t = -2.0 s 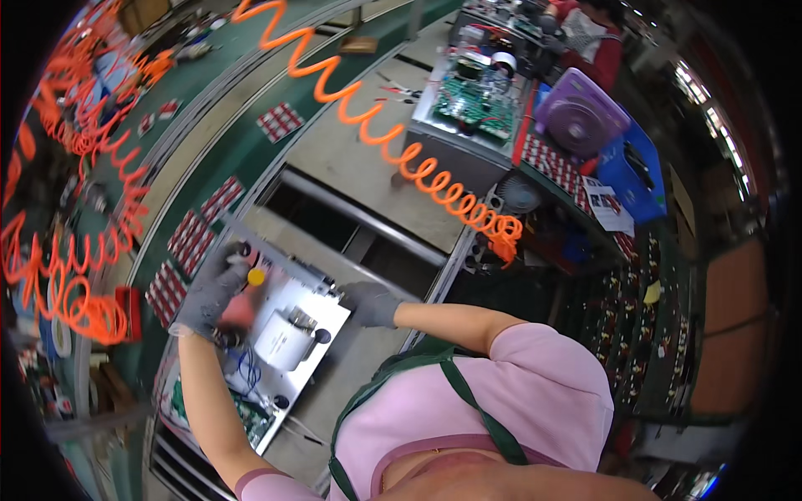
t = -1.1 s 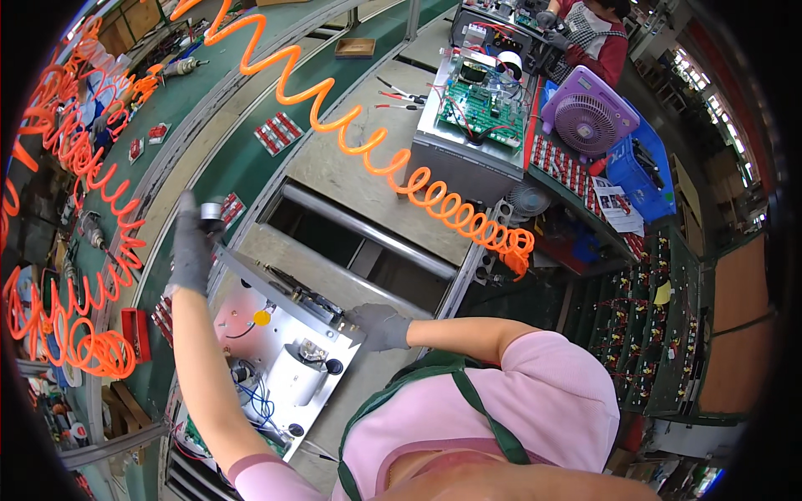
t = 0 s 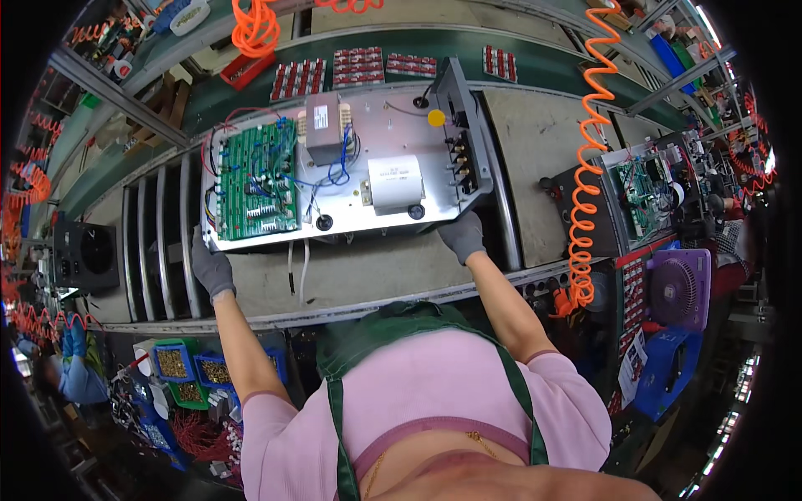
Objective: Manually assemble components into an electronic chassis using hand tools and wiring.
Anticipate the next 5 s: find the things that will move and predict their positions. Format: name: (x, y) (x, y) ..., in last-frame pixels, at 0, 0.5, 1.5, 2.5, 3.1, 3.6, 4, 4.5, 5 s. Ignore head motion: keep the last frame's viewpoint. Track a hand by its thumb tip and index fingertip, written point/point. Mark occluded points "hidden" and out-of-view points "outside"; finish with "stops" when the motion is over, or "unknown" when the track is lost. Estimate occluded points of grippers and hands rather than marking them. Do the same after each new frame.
metal electronic chassis: (345, 165) (352, 201) (350, 189) stops
small circuit board with red capacitors: hidden hidden (380, 104) hidden (381, 145) stops
pneumatic screwdriver: hidden hidden hidden hidden hidden (537, 302) (532, 294) (579, 305) (574, 223)
left hand: (209, 243)/(198, 228) (214, 272)/(198, 253) (244, 205)/(237, 184) (184, 359)/(179, 357) (167, 354)/(165, 355) (150, 328)/(145, 319) (207, 238)/(224, 212) (483, 313)/(489, 279) (474, 273)/(465, 254)
right hand: (438, 218)/(443, 209) (500, 146)/(502, 146) (397, 96)/(392, 89) (426, 140)/(414, 116) (504, 268)/(496, 249) (524, 307)/(527, 307) (526, 301)/(531, 296) (578, 310)/(586, 294) (571, 250)/(575, 157)

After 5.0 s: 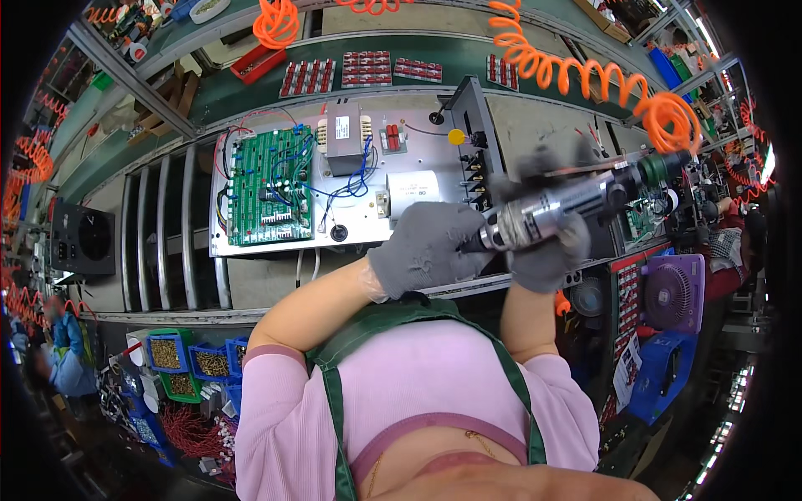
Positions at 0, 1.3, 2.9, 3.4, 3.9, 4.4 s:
small circuit board with red capacitors: (392, 138) (392, 138) (397, 120) (402, 126) stops
pneumatic screwdriver: (576, 200) (578, 125) (521, 48) (483, 43) (471, 48) (456, 48)
left hand: (482, 255)/(474, 237) (399, 197)/(393, 169) (381, 130)/(379, 124) (385, 129)/(383, 125) (385, 129)/(384, 126) (389, 128)/(389, 122)
right hand: (576, 222)/(575, 145) (587, 126)/(570, 75) (474, 51)/(462, 56) (436, 62)/(427, 58) (423, 77)/(419, 45) (413, 89)/(402, 61)

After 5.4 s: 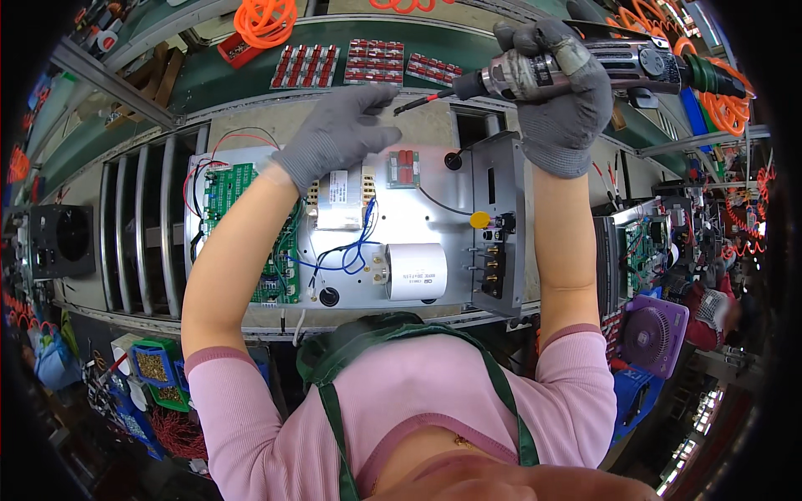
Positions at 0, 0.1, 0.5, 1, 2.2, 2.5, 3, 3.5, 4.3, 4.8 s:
pneumatic screwdriver: (599, 70) (598, 70) (602, 74) (592, 76) (566, 66) (513, 62) (488, 66) (491, 64) (457, 73) (459, 71)
left hand: (398, 117)/(392, 99) (396, 126)/(389, 107) (395, 124)/(388, 112) (392, 130)/(390, 115) (397, 137)/(394, 127) (376, 151)/(387, 134) (377, 164)/(397, 150) (381, 159)/(394, 151) (392, 155)/(405, 146) (383, 145)/(390, 138)
right hand: (571, 54)/(556, 11) (575, 55)/(555, 15) (579, 63)/(551, 27) (560, 67)/(532, 31) (528, 63)/(494, 36) (453, 82)/(441, 39) (412, 100)/(414, 63) (419, 94)/(424, 51) (385, 120)/(386, 82) (391, 119)/(388, 66)

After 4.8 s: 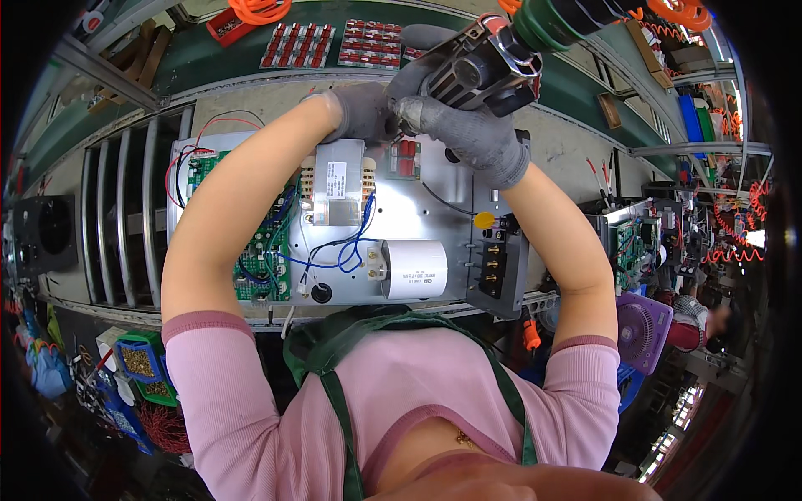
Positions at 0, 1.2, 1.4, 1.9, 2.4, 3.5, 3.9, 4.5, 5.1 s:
small circuit board with red capacitors: (403, 159) (388, 143) (391, 145) (396, 147) (375, 132) (403, 161) stops
pneumatic screwdriver: (482, 65) (499, 328) (500, 322) (490, 317) (487, 326) (508, 94) (474, 77) (466, 87) (436, 55)
left hand: (380, 132)/(387, 125) (365, 124)/(369, 118) (372, 126)/(371, 121) (383, 111)/(374, 107) (346, 120)/(359, 114) (439, 137)/(437, 105) (432, 130)/(423, 106) (431, 136)/(425, 110) (464, 101)/(457, 50)
right hand: (403, 111)/(403, 52) (504, 319)/(501, 313) (507, 312)/(500, 302) (494, 305)/(490, 301) (485, 317)/(488, 315) (562, 42)/(541, 8) (475, 26)/(469, 8) (463, 37)/(455, 11) (484, 45)/(482, 30)

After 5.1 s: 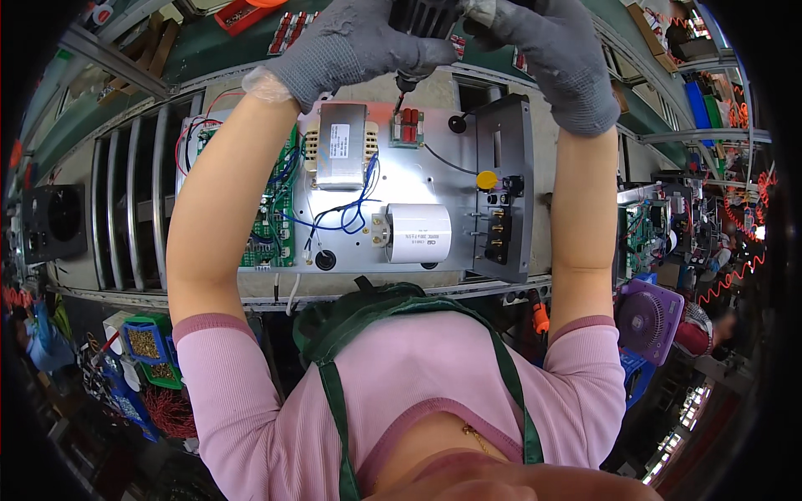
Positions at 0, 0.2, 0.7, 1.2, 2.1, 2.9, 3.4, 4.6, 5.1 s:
pneumatic screwdriver: (429, 15) (436, 14) (464, 12) (464, 12) (445, 42) (506, 12) (432, 18) (575, 2) (648, 55)
left hand: (457, 55)/(450, 15) (456, 53)/(448, 12) (466, 63)/(467, 29) (466, 66)/(483, 29) (532, 9)/outside (394, 113)/(385, 114) (370, 59)/(366, 54) (472, 89)/(476, 30) (389, 110)/(395, 76)
right hand: outside (487, 24)/(502, 3) (422, 31)/outside (417, 34)/outside (450, 59)/(413, 6) (437, 38)/(442, 28) (375, 70)/(380, 49) (510, 18)/outside (601, 32)/outside

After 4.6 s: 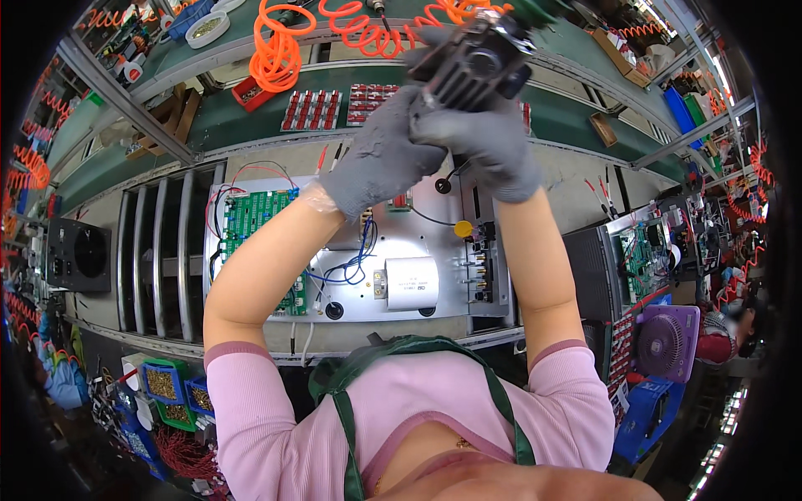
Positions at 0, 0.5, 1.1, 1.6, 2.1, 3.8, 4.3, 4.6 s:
pneumatic screwdriver: (482, 63) (560, 80) (553, 85) (538, 88) (534, 88) (407, 79) (410, 86) (422, 94)
left hand: (434, 154)/(433, 102) (375, 179)/(378, 151) (378, 172)/(376, 162) (380, 170)/(378, 159) (384, 173)/(380, 163) (376, 189)/(375, 177) (375, 188)/(372, 180) (374, 186)/(368, 182)
right hand: (431, 95)/(433, 49) (512, 78)/(494, 35) (513, 82)/(490, 67) (490, 83)/(471, 58) (494, 87)/(467, 79) (366, 121)/(368, 101) (366, 125)/(367, 102) (385, 118)/(386, 102)

